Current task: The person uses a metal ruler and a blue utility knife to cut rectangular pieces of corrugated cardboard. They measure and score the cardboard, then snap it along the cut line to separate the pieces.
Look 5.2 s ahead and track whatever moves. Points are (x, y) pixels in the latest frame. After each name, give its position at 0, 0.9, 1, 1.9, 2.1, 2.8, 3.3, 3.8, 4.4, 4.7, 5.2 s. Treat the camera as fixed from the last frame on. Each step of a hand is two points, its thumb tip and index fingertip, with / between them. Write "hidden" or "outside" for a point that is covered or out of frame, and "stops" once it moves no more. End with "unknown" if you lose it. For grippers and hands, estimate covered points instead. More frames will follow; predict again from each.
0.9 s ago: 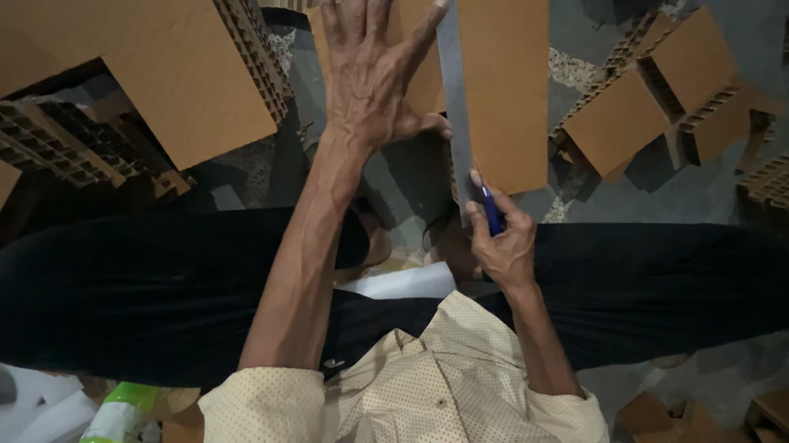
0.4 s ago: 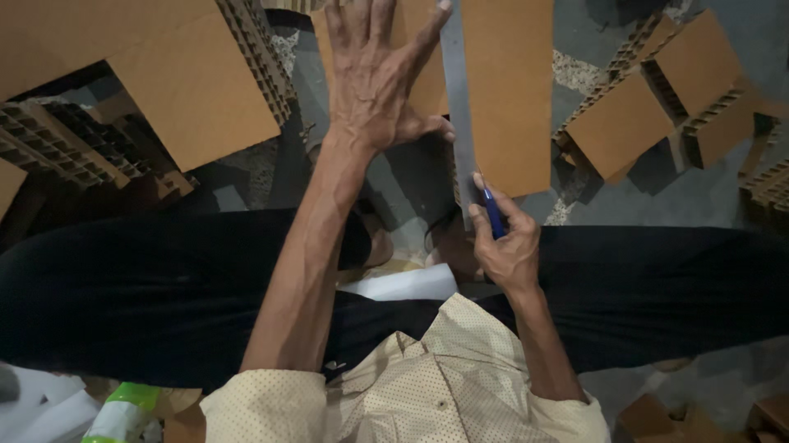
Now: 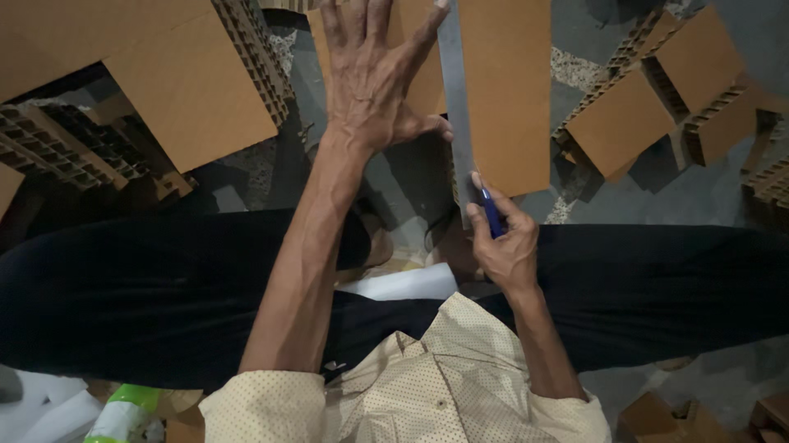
blue utility knife: (491, 209) (486, 207) (484, 206) (499, 163) (480, 97) (464, 19) (463, 37) (489, 211) (539, 248) (507, 196) (556, 197)
metal ruler: (455, 94) (457, 86) (458, 87) (456, 85) (453, 88) (449, 82) (446, 85) (451, 96) (454, 91) (466, 90) (519, 81)
left hand: (445, 140)/outside (446, 137)/outside (439, 137)/(437, 5) (441, 127)/(433, 0) (444, 134)/(431, 5) (427, 104)/(434, 0) (430, 106)/(438, 3) (442, 115)/outside (445, 125)/(431, 4) (456, 129)/outside (453, 148)/outside
right hand: (472, 206)/(478, 174) (468, 205)/(475, 174) (467, 202)/(473, 172) (488, 176)/(504, 134) (483, 117)/(494, 67) (459, 35)/outside (463, 38)/outside (488, 223)/(487, 185) (507, 248)/(521, 233) (475, 204)/(488, 210) (523, 205)/(536, 198)

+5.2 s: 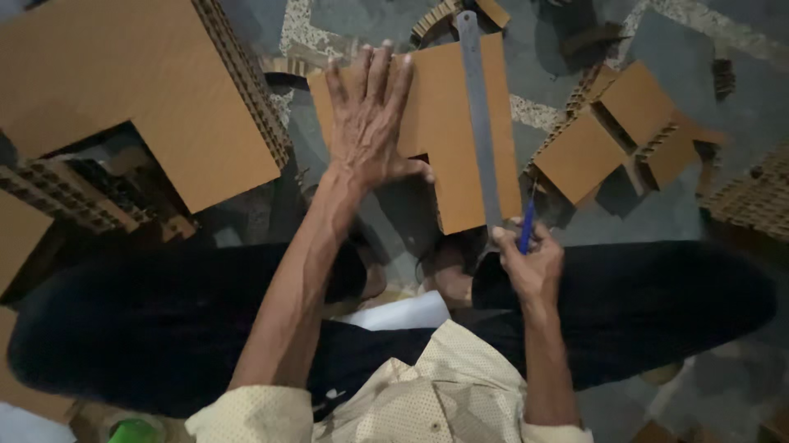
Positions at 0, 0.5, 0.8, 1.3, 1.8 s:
blue utility knife: (528, 225) (462, 131) (444, 98) (444, 87) (451, 127)
metal ruler: (481, 127) (460, 76) stops
left hand: (430, 185)/(404, 58) (427, 178)/(407, 61) (426, 180)/(403, 60) (425, 173)/(407, 61) (421, 171)/(406, 64)
right hand: (499, 234)/(510, 227) (458, 139)/(471, 100) (444, 110)/(451, 76) (446, 100)/(448, 64) (454, 140)/(450, 108)

